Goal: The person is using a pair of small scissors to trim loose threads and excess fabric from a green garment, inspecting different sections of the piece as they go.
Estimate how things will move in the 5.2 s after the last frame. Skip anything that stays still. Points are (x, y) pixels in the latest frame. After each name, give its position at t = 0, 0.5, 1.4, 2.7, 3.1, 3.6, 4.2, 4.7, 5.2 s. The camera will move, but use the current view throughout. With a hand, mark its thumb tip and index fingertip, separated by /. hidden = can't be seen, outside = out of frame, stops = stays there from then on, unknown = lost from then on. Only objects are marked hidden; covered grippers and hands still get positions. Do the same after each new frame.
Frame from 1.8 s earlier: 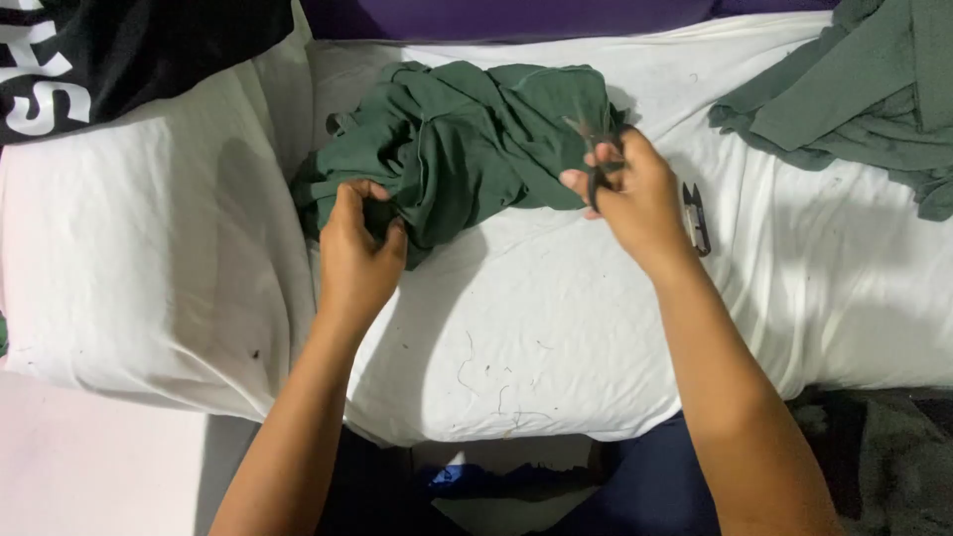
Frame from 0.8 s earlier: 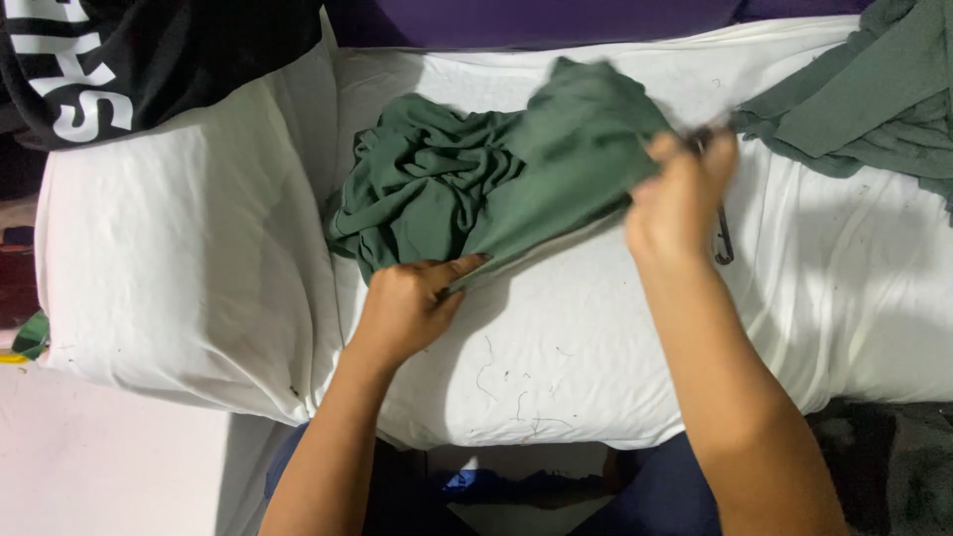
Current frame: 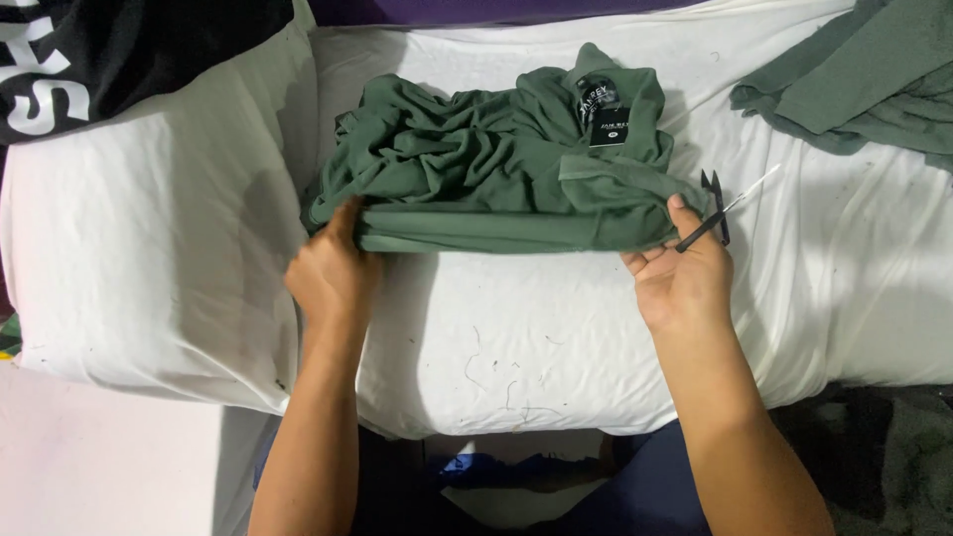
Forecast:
green shirt with black tag: (494, 167) (485, 175) (477, 179) (453, 175) (458, 168) (460, 170) (468, 174) (464, 182) (455, 184)
black-handled scissors: (721, 213) (682, 209) (654, 239) (665, 188) (648, 171) (665, 172) (542, 246) (583, 234) (597, 194)
left hand: (352, 239)/(359, 203) (331, 221)/(302, 191) (433, 251)/(438, 254) (277, 221)/(268, 211) (405, 231)/(387, 187) (429, 241)/(423, 242) (386, 243)/(391, 229) (441, 259)/(442, 244) (426, 248)/(411, 215)
right hand: (673, 198)/(674, 203) (637, 220)/(679, 211) (619, 262)/(632, 232) (614, 202)/(637, 218) (616, 214)/(648, 194) (634, 199)/(649, 187) (521, 270)/(521, 262) (552, 251)/(547, 247) (582, 220)/(611, 194)

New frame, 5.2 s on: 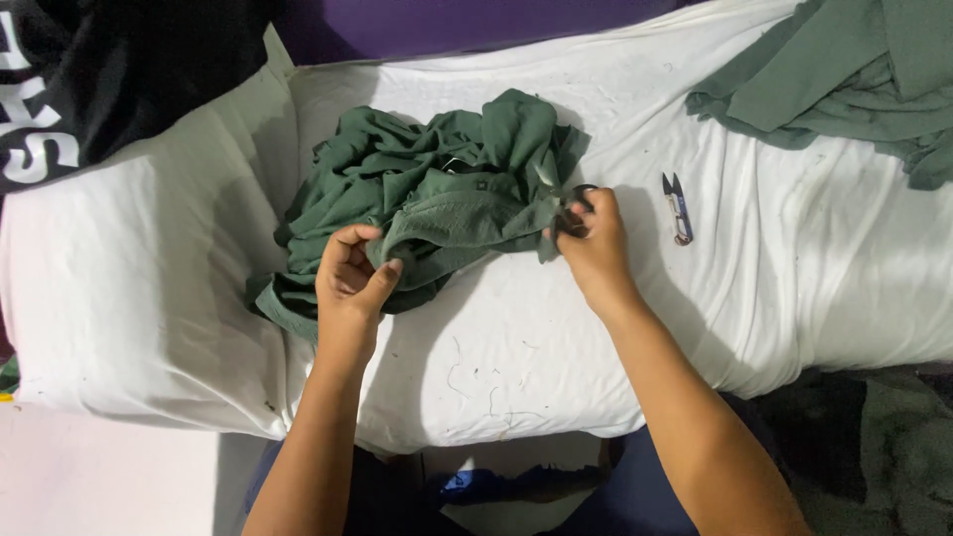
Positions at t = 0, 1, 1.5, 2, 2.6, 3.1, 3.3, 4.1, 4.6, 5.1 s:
green shirt with black tag: (424, 201) (423, 225) (421, 223) (423, 218) stops
black-handled scissors: (563, 201) (670, 160) (576, 200) (594, 206) (576, 225) (564, 222) (547, 227) (550, 230) (549, 224) (533, 239)
left hand: (398, 262)/(381, 232) (365, 231)/(364, 223) (365, 250)/(365, 236) (416, 260)/(422, 253) (468, 244)/(466, 246) (475, 272)/(464, 275) (485, 249)/(468, 245) (467, 246)/(466, 233) (458, 234)/(459, 241) (479, 264)/(466, 231)
right hand: (551, 227)/(577, 201) (633, 162)/(677, 151) (572, 227)/(595, 195) (564, 224)/(598, 185) (544, 250)/(572, 220) (543, 246)/(570, 230) (530, 252)/(554, 236) (531, 253)/(554, 241) (529, 245)/(552, 233) (532, 260)/(554, 220)

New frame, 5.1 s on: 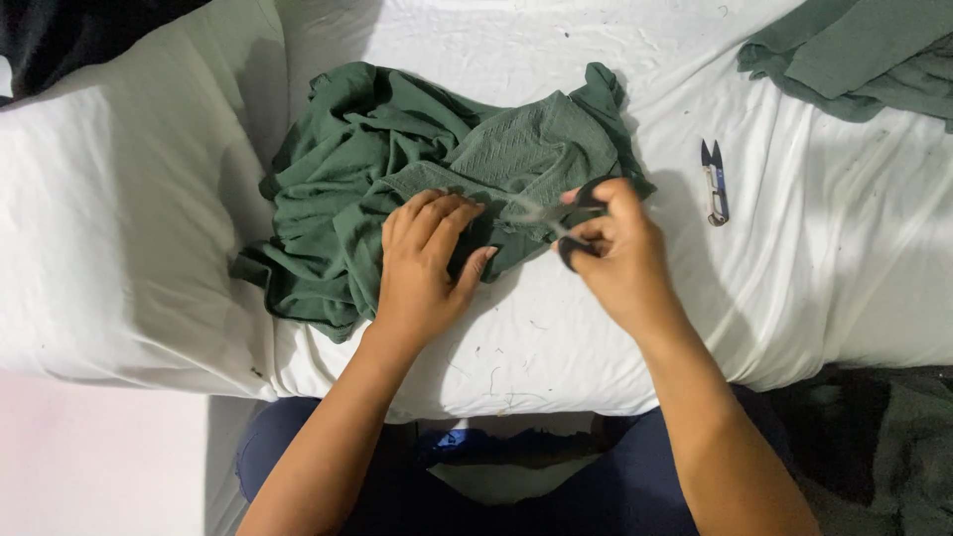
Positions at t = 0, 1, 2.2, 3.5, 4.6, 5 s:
black-handled scissors: (557, 219) (580, 195) (627, 193) (543, 227) (564, 241) (548, 252)
left hand: (493, 246)/(481, 207) (515, 224)/(503, 247) (503, 224)/(503, 224) (487, 215)/(492, 214) (488, 219)/(498, 220) (481, 216)/(494, 218)
right hand: (552, 242)/(584, 198) (545, 222)/(578, 200) (576, 215)/(612, 192) (529, 251)/(569, 239) (553, 272)/(578, 256) (535, 286)/(564, 273)

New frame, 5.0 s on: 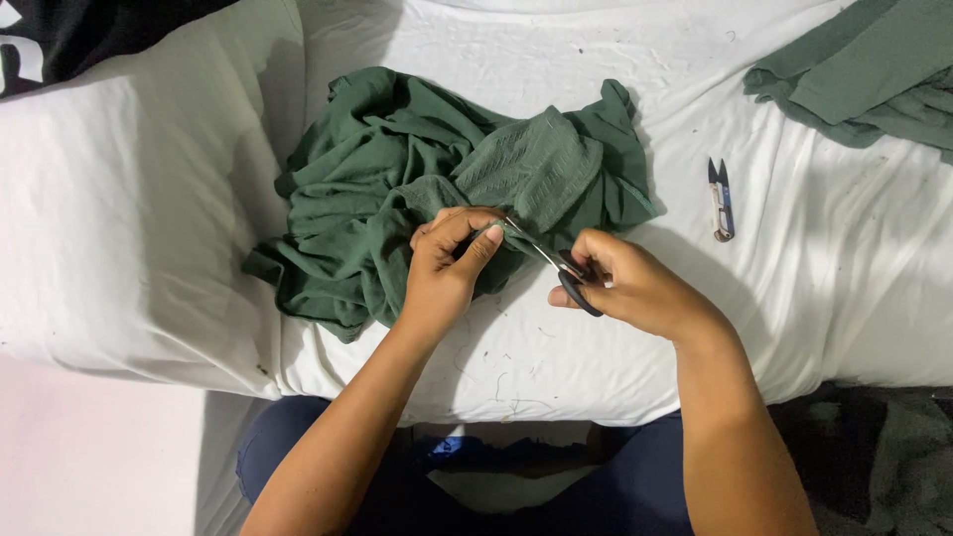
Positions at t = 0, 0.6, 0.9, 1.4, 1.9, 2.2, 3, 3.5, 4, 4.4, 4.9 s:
black-handled scissors: (558, 264) (567, 246) (561, 256) (617, 184) (568, 164) (579, 138) (619, 113) (611, 266) (573, 182) (569, 191) (611, 158)
left hand: (495, 225)/(508, 228) (491, 222)/(499, 222) (495, 226)/(502, 228) (562, 307)/(550, 315) (568, 326)/(562, 325) (564, 327)/(558, 320) (481, 247)/(488, 228) (465, 224)/(456, 188) (480, 248)/(480, 181) (527, 241)/(535, 232) (518, 222)/(522, 204)
right hand: (545, 296)/(573, 284) (555, 279)/(584, 270) (555, 287)/(589, 264) (594, 202)/(624, 212) (556, 174)/(591, 165) (576, 163)/(596, 156) (610, 141)/(633, 135) (596, 291)/(623, 272) (567, 201)/(588, 189) (565, 203)/(588, 191) (584, 187)/(617, 182)

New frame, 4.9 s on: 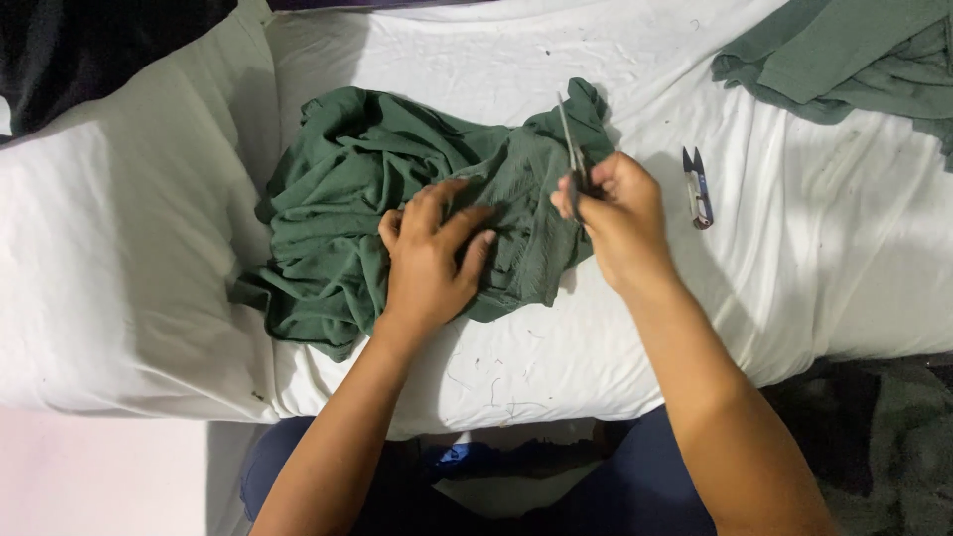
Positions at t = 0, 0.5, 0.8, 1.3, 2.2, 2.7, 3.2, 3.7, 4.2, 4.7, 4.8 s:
black-handled scissors: (575, 161) (582, 204) (540, 211) (540, 220) (532, 232) (497, 257) (529, 269) (519, 254) (525, 255) (528, 258) (558, 255)
left hand: (488, 234)/(490, 215) (459, 215)/(446, 207) (411, 192)/(437, 213) (479, 245)/(440, 199) (458, 241)/(433, 204) (468, 239)/(441, 215) (452, 231)/(435, 210) (452, 235)/(438, 211) (455, 235)/(441, 203) stops
right hand: (551, 192)/(583, 185) (563, 235)/(579, 232) (512, 243)/(552, 237) (514, 245)/(544, 244) (521, 256)/(558, 253) (490, 252)/(511, 243) (515, 299)/(542, 264) (513, 258)/(540, 253) (507, 270)/(546, 260) (518, 263)/(548, 260) (527, 257)/(559, 253)

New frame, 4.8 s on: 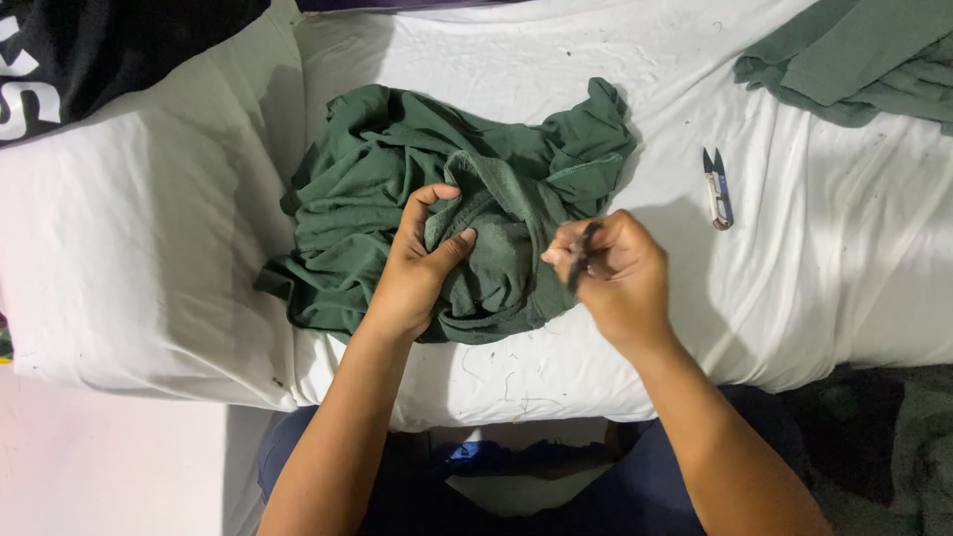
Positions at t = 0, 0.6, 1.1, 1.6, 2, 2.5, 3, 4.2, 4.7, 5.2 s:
black-handled scissors: (578, 253) (562, 264) (553, 258) (553, 257) (553, 256) (554, 256) (562, 247) (584, 215) (567, 228) (554, 236)
left hand: (475, 231)/(462, 196) (453, 223)/(443, 189) (454, 222)/(443, 189) (454, 222)/(443, 188) (455, 223)/(444, 190) (453, 224)/(443, 193) (455, 226)/(442, 187) (461, 249)/(434, 164) (523, 241)/(520, 199) (513, 240)/(503, 214)
right hand: (547, 254)/(579, 251) (574, 297)/(590, 256) (565, 290)/(585, 255) (567, 286)/(591, 254) (571, 280)/(593, 255) (571, 271)/(597, 255) (566, 280)/(595, 243) (564, 241)/(605, 210) (552, 254)/(592, 219) (542, 263)/(585, 224)

